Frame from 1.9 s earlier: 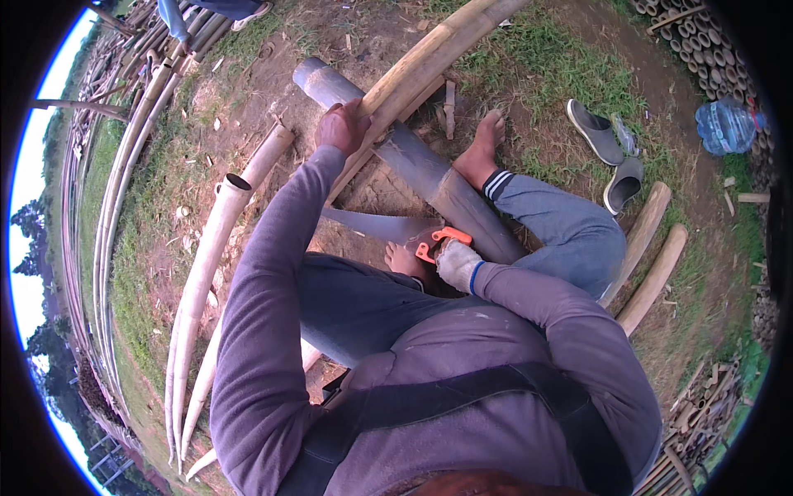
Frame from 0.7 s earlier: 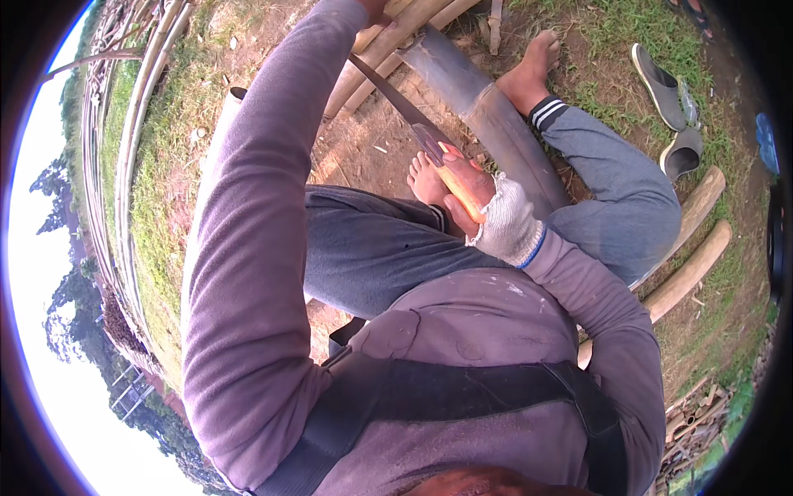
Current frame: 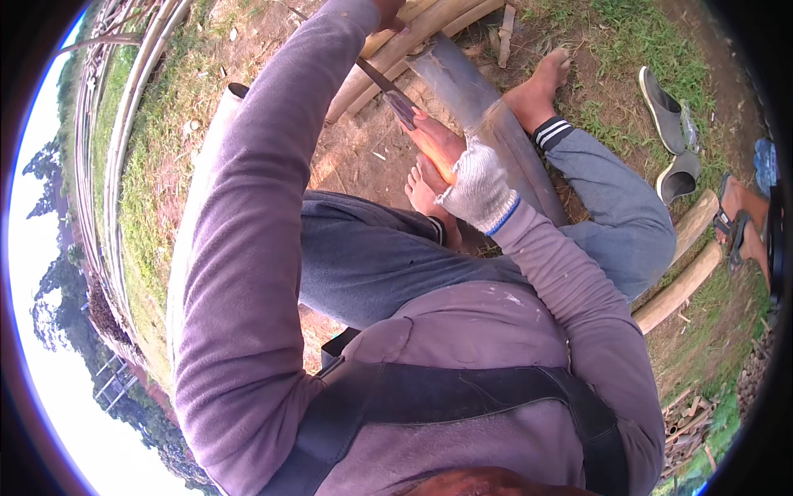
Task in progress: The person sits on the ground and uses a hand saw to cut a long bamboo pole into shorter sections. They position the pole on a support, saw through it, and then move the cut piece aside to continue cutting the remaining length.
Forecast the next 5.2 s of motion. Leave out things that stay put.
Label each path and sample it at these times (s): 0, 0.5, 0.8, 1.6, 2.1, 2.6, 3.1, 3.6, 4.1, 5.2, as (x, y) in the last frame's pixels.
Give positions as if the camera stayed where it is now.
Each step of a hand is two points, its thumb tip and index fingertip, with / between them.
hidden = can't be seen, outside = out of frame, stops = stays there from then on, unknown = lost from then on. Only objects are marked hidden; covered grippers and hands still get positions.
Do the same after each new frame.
hand saw with orange handle: (396, 102) (414, 107) (398, 96) (382, 83) (394, 93) (375, 72) (350, 59) (373, 74) (395, 57) (373, 35)
short bamboo section: (434, 17) (455, 6) outside outside outside outside outside outside outside outside
long bamboo pole: (337, 105) (343, 100) (358, 102) (217, 262) (239, 224) (240, 219) (238, 222) (242, 217) (247, 207) (248, 206)
flat bamboo measuring strip: (411, 12) outside outside (569, 52) stops
left hand: (408, 37)/(393, 17) (412, 32)/(395, 12) (436, 22)/(425, 4) (330, 72)/(301, 39) (347, 118)/(319, 87) (349, 119)/(320, 89) (349, 122)/(317, 86) (346, 118)/(318, 85) (360, 104)/(330, 70) (359, 108)/(330, 76)
right hand: (423, 163)/(418, 123) (438, 166)/(437, 124) (426, 161)/(423, 117) (433, 155)/(445, 111) (451, 168)/(463, 127) (428, 134)/(437, 93) (399, 111)/(405, 72) (418, 130)/(429, 88) (442, 111)/(465, 106) (416, 78)/(440, 74)

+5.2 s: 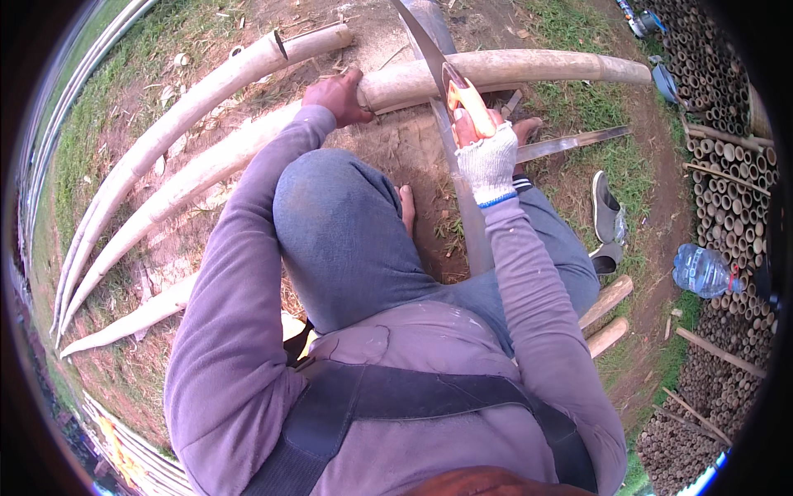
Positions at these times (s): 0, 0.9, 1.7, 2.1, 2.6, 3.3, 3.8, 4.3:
hand saw with orange handle: (441, 68) (471, 169) (462, 133) (448, 67) (445, 60) (466, 147) (454, 105) (450, 83)
short bamboo section: (548, 64) (544, 67) (521, 64) (525, 68) (535, 67) (529, 65) (533, 64) (535, 64)
long bamboo pole: (217, 164) (208, 171) (194, 182) (195, 178) stops
right hand: (457, 118)/(472, 123) (482, 253)/(498, 249) (475, 205)/(496, 177) (455, 114)/(468, 97) (447, 104)/(463, 88) (476, 219)/(498, 192) (464, 167)/(483, 140) (456, 132)/(473, 110)

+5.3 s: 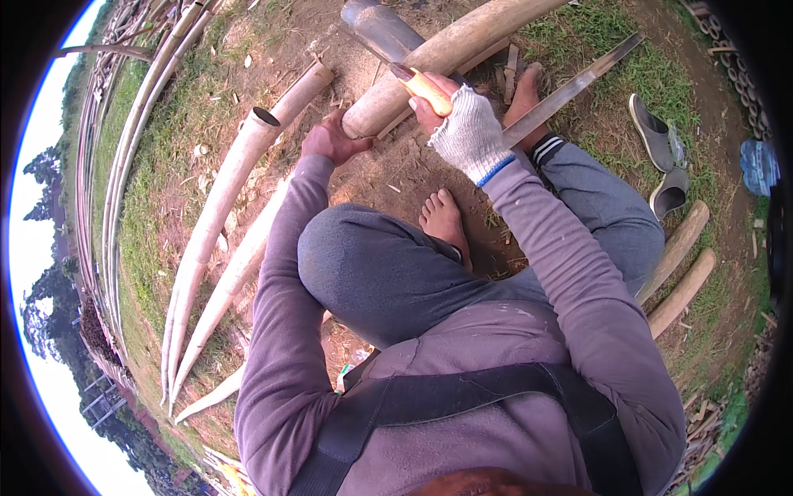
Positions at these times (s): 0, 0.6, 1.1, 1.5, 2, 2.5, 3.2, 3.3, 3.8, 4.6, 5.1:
hand saw with orange handle: (394, 68) (407, 88) (402, 79) (401, 73) (408, 84) (429, 103) (393, 78) (393, 77) (402, 80) (466, 145) (457, 143)
right hand: (415, 104)/(426, 82) (435, 132)/(444, 102) (430, 118)/(439, 95) (427, 108)/(435, 87) (436, 126)/(444, 99) (458, 149)/(466, 119) (419, 105)/(431, 84) (419, 105)/(437, 89) (435, 118)/(446, 106) (515, 204)/(524, 184) (503, 212)/(511, 193)

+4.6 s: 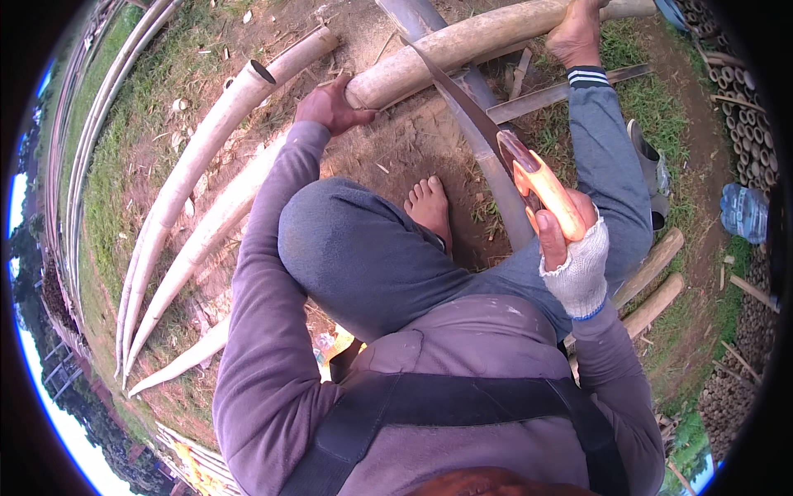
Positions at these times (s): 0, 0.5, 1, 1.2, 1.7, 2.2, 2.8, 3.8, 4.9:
hand saw with orange handle: (493, 134) (484, 130) (469, 111) (473, 118) (489, 150) (498, 161) (469, 112) (485, 147) (453, 86)
right hand: (533, 204)/(542, 185) (518, 209)/(528, 191) (501, 175)/(513, 162) (502, 184)/(516, 166) (515, 221)/(529, 205) (516, 227)/(529, 218) (492, 174)/(506, 168) (507, 219)/(522, 208) (474, 147)/(491, 145)

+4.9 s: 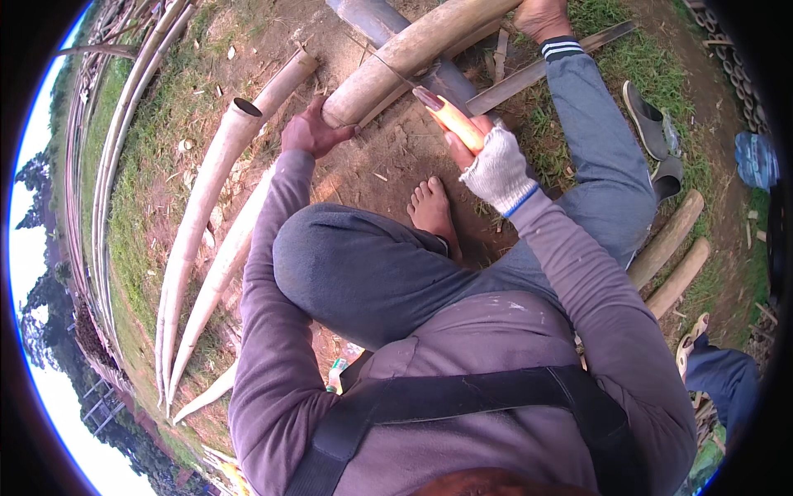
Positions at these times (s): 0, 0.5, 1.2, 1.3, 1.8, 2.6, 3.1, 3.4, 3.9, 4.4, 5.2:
hand saw with orange handle: (414, 88) (442, 120) (394, 85) (414, 100) (397, 80) (413, 93) (399, 75) (445, 120) (417, 96) (418, 141) (434, 145)
short bamboo section: (481, 7) (481, 2) (484, 1) (481, 2) (478, 11) (483, 14) (483, 14) (483, 14) (483, 14) (483, 14) (518, 7)
long bamboo pole: (235, 246) (234, 249) (232, 259) (234, 257) (227, 262) (228, 251) (228, 245) (229, 248) (231, 249) (242, 288) (247, 233)
left hand: (356, 131)/(324, 98) (354, 136)/(323, 101) (351, 131)/(317, 96) (348, 131)/(315, 97) (344, 127)/(312, 90) (346, 131)/(313, 93) (347, 128)/(312, 90) (346, 131)/(310, 94) (346, 130)/(311, 96) (371, 152)/(354, 126) (399, 76)/(388, 21)
right hand: (448, 143)/(467, 138) (473, 177)/(488, 166) (431, 128)/(451, 119) (447, 152)/(466, 139) (436, 122)/(454, 115) (450, 147)/(469, 142) (432, 120)/(454, 117) (480, 187)/(497, 176) (451, 150)/(471, 141) (452, 221)/(458, 197) (490, 228)/(498, 208)

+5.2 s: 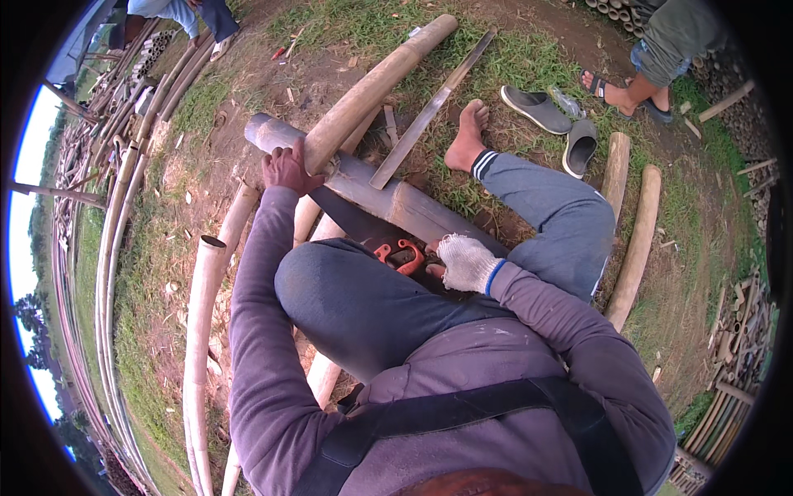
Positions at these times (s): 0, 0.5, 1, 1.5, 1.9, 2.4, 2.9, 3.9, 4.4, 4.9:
hand saw with orange handle: (365, 229) (365, 229) (365, 229) (365, 229) (365, 229) (365, 229) (365, 229) (359, 215) (428, 150) (479, 181)
short bamboo section: (378, 84) (423, 94) (512, 181) (627, 251) (610, 255) (613, 243) (607, 271) (623, 213) stops
long bamboo pole: (304, 223) (304, 223) (304, 223) (304, 223) (304, 223) (304, 223) (304, 223) (269, 365) (242, 352) (256, 279)
left hand: (320, 179)/(298, 137) (378, 153)/(370, 166) (466, 289)/(445, 220) (344, 196)/(344, 144) (342, 212)/(343, 174) (331, 219)/(325, 186) (293, 177)/(289, 168) (309, 287)/(296, 273) (295, 292)/(265, 263) (349, 131)/(322, 112)
right hand: (433, 271)/(433, 252) (428, 114)/(409, 137) (532, 134)/(496, 146) (611, 285)/(634, 279) (588, 300)/(596, 303) (596, 289)/(605, 296) (612, 214)/(627, 202) (423, 285)/(409, 251) (451, 233)/(453, 203) (471, 231)/(479, 219)

